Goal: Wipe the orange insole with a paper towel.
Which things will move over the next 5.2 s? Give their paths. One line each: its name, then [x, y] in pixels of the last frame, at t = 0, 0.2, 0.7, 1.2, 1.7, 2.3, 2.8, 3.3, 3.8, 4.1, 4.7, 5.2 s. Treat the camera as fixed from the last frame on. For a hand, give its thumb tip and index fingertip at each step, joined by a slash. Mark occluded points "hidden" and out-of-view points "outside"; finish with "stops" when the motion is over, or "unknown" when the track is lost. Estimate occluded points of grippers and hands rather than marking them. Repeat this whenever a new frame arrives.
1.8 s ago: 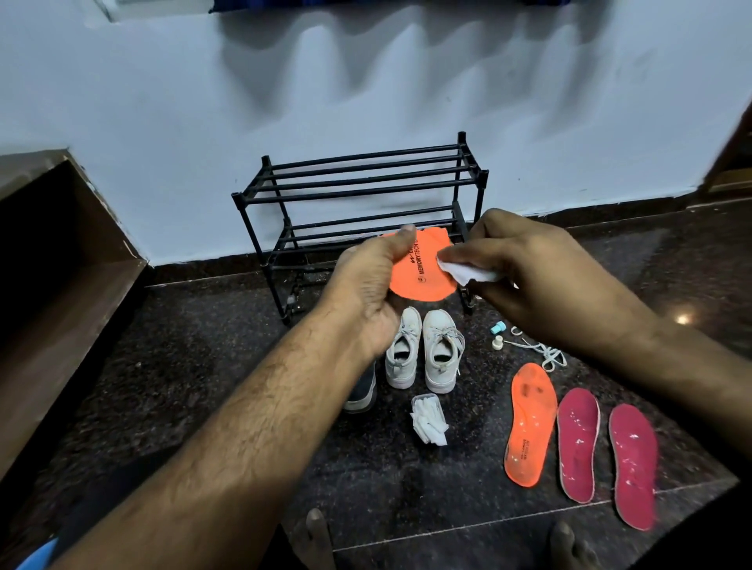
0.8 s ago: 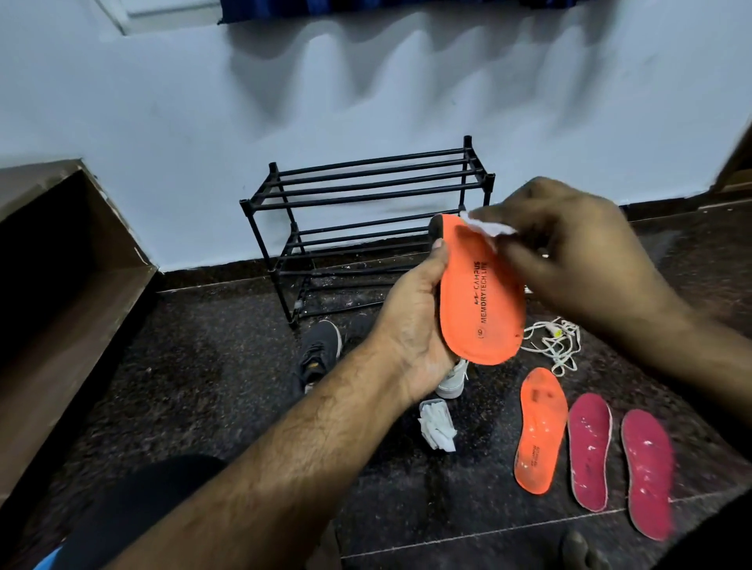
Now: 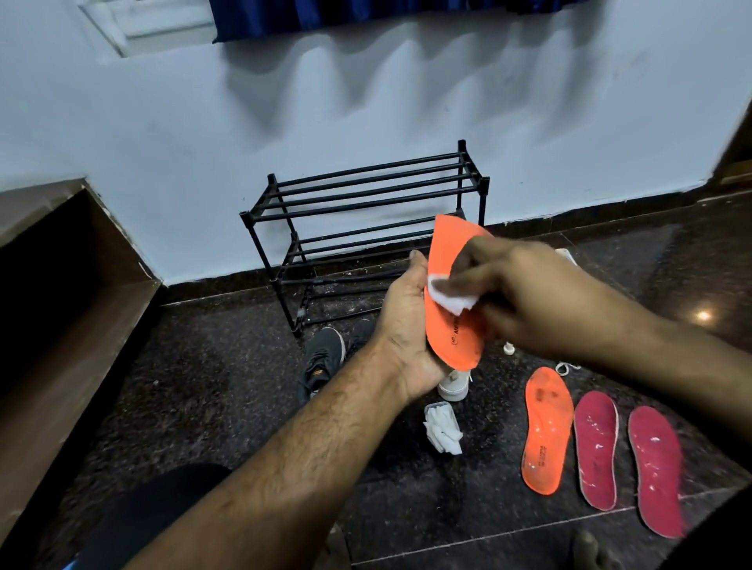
orange insole: [452, 264] [451, 275] [440, 267] [440, 270] [448, 270] [394, 254] [427, 259] [450, 315] [442, 342] [454, 346] [438, 346] [449, 332]
folded white paper towel: [450, 297] [457, 317] [451, 323] [463, 287] [460, 294] [460, 290] [442, 286] [452, 276] [448, 298] [469, 267] [470, 303] [473, 274]
left hand: [425, 249]/[487, 267] [435, 253]/[489, 275] [418, 244]/[480, 266] [405, 239]/[479, 264] [412, 245]/[485, 265] [353, 239]/[428, 232] [409, 244]/[455, 250] [433, 242]/[483, 264] [452, 253]/[455, 269] [448, 275]/[438, 277] [455, 284]/[441, 282] [468, 288]/[454, 285]
right hand: [466, 301]/[431, 298] [471, 312]/[435, 317] [455, 321]/[428, 325] [475, 286]/[449, 286] [479, 303]/[450, 300] [468, 299]/[438, 289] [462, 302]/[434, 291] [462, 280]/[435, 278] [468, 309]/[437, 304] [481, 277]/[460, 268] [477, 318]/[453, 313] [468, 285]/[454, 282]

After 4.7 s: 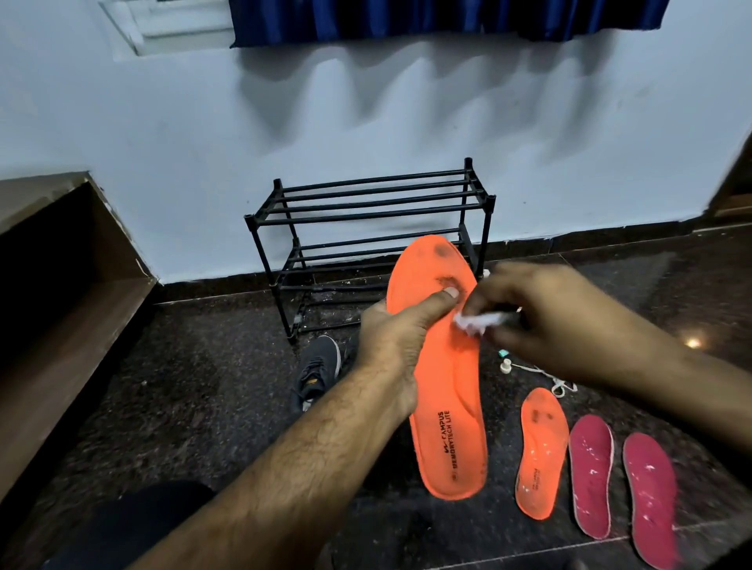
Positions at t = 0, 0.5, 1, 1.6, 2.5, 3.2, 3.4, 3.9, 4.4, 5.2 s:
orange insole: [444, 362] [457, 348] [463, 365] [469, 358] [488, 393] [466, 375] [458, 361] [440, 346] [446, 343] [470, 430]
folded white paper towel: [481, 321] [485, 292] [482, 303] [496, 301] [504, 259] [459, 331] [474, 295] [466, 308] [498, 334] hidden
left hand: [464, 300]/[450, 298] [478, 305]/[463, 301] [445, 281]/[459, 300] [446, 281]/[461, 298] [471, 323]/[473, 309] [428, 296]/[445, 289] [415, 297]/[425, 291] [389, 293]/[389, 282] [372, 282]/[374, 281] [435, 368]/[436, 372]
right hand: [487, 336]/[463, 330] [480, 302]/[466, 299] [490, 314]/[463, 307] [499, 304]/[466, 304] [508, 267]/[504, 267] [457, 331]/[445, 325] [481, 303]/[474, 295] [472, 319]/[461, 312] [499, 320]/[470, 325] [487, 429]/[497, 448]

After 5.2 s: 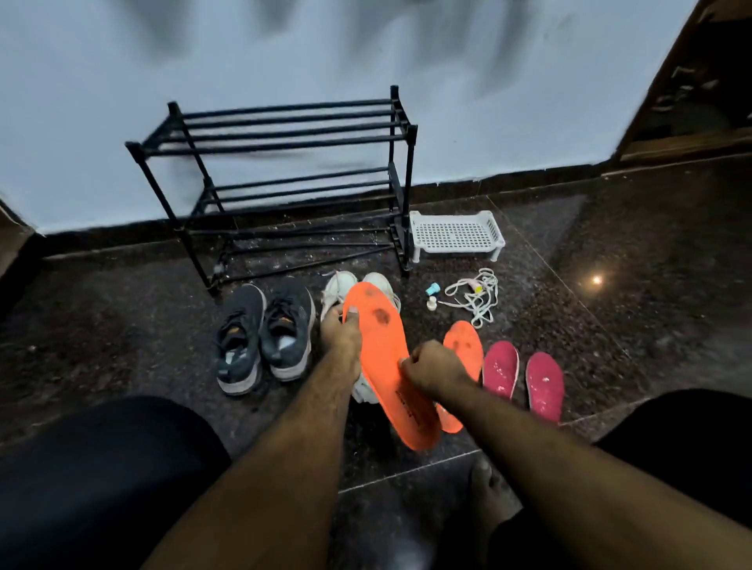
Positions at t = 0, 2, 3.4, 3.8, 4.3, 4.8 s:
orange insole: [388, 362] [408, 289] stops
orange insole: [462, 364] [445, 367] [363, 62] [341, 52] [324, 36] [317, 70]
folded white paper towel: hidden hidden hidden [436, 46] [437, 29] [391, 17]
left hand: [357, 306]/[359, 310] [434, 388]/[441, 371] outside/[415, 29] outside/[372, 32] outside/[358, 12] outside/[353, 7]
right hand: [403, 359]/[412, 376] [463, 376]/[458, 379] [409, 72]/[406, 54] [428, 55]/outside [429, 18]/outside [381, 14]/outside

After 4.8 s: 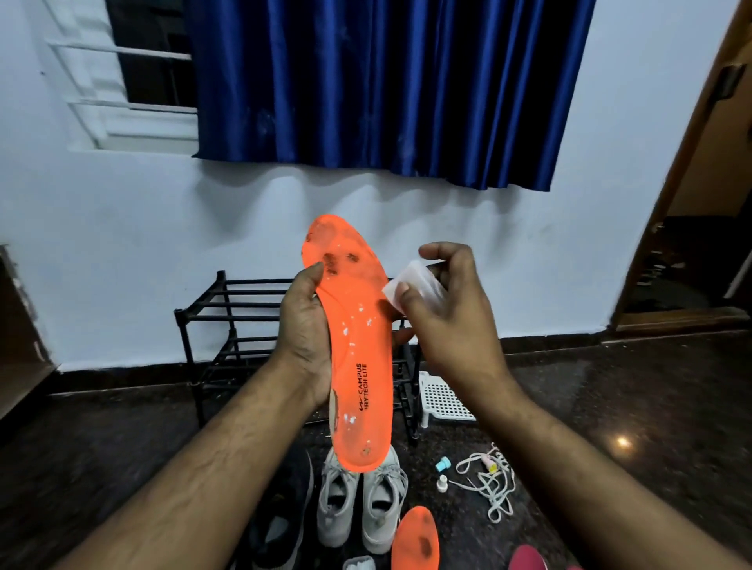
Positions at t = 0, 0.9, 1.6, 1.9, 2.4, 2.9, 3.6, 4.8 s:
orange insole: [357, 341] [376, 394] [376, 423] [374, 434] [369, 439] [358, 421] [392, 400] [386, 414]
folded white paper towel: [414, 288] [422, 329] [426, 320] [430, 309] [432, 308] [452, 312] [412, 329] [352, 389]
left hand: [330, 266]/[385, 270] [384, 312]/[393, 322] [408, 342]/[410, 345] [408, 354]/[413, 347] [414, 360]/[410, 356] [385, 346]/[387, 339] [376, 331]/[385, 333] [351, 326]/[365, 332]
right hand: [406, 285]/[423, 252] [410, 323]/[417, 314] [417, 324]/[414, 318] [421, 316]/[427, 313] [421, 295]/[434, 304] [443, 300]/[452, 301] [403, 323]/[416, 322] [354, 384]/[336, 377]

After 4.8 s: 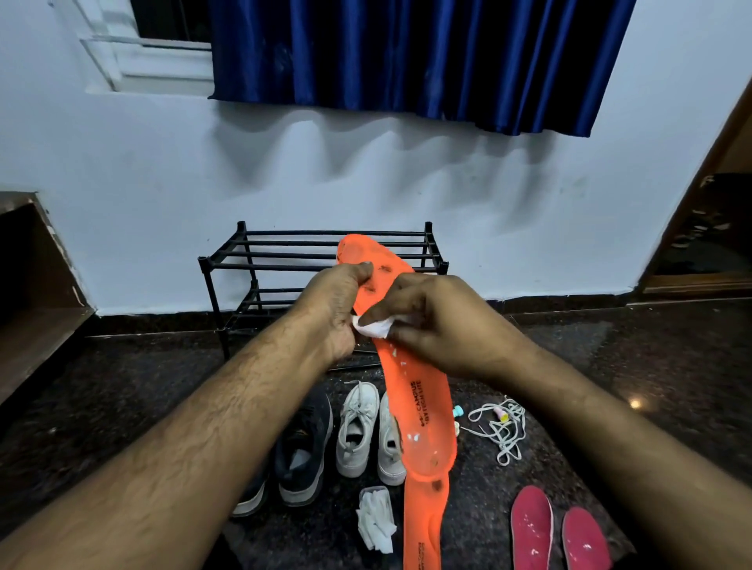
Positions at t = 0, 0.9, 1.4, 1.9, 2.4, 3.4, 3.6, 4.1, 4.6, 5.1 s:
orange insole: [405, 356] [408, 343] [404, 353] [392, 355] [397, 349] [382, 342] [381, 346] [381, 352] [399, 343] [402, 341]
folded white paper towel: [374, 327] [432, 289] [445, 284] [458, 279] [441, 274] [433, 308] [404, 297] [408, 325] [425, 296] [411, 331]
left hand: [372, 269]/[386, 276] [402, 273]/[399, 276] [412, 285]/[409, 283] [409, 285]/[408, 282] [408, 282]/[402, 276] [391, 281]/[385, 276] [403, 283]/[390, 276] [396, 290]/[392, 286] [392, 277]/[387, 279] [390, 282]/[385, 285]
right hand: [376, 321]/[358, 315] [447, 294]/[417, 282] [434, 307]/[447, 317] [466, 273]/[446, 276] [451, 278]/[429, 268] [433, 300]/[433, 321] [409, 306]/[389, 302] [411, 325]/[396, 328] [427, 295]/[408, 297] [413, 332]/[394, 329]

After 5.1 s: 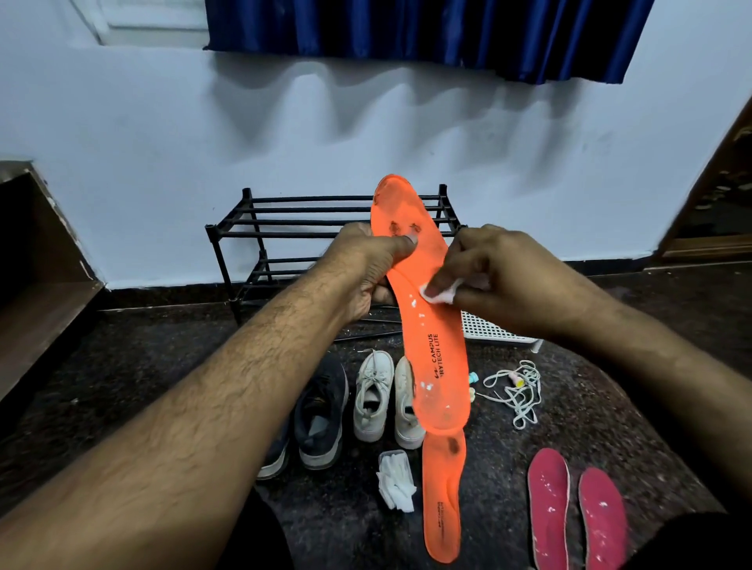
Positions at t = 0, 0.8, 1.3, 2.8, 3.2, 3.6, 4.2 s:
orange insole: [428, 306] [416, 305] [403, 308] [444, 294] [457, 292] [463, 293] [462, 281]
folded white paper towel: [442, 294] [467, 273] [462, 270] [480, 233] [473, 250] [463, 261] [476, 252]
left hand: [415, 243]/[409, 246] [411, 247]/[402, 247] [424, 250]/[419, 256] [435, 261]/[458, 240] [439, 252]/[449, 228] [440, 250]/[453, 223] [431, 241]/[439, 214]
right hand: [444, 295]/[424, 292] [461, 271]/[447, 280] [464, 271]/[436, 270] [475, 238]/[456, 234] [458, 256]/[450, 249] [449, 264]/[436, 264] [457, 263]/[449, 265]

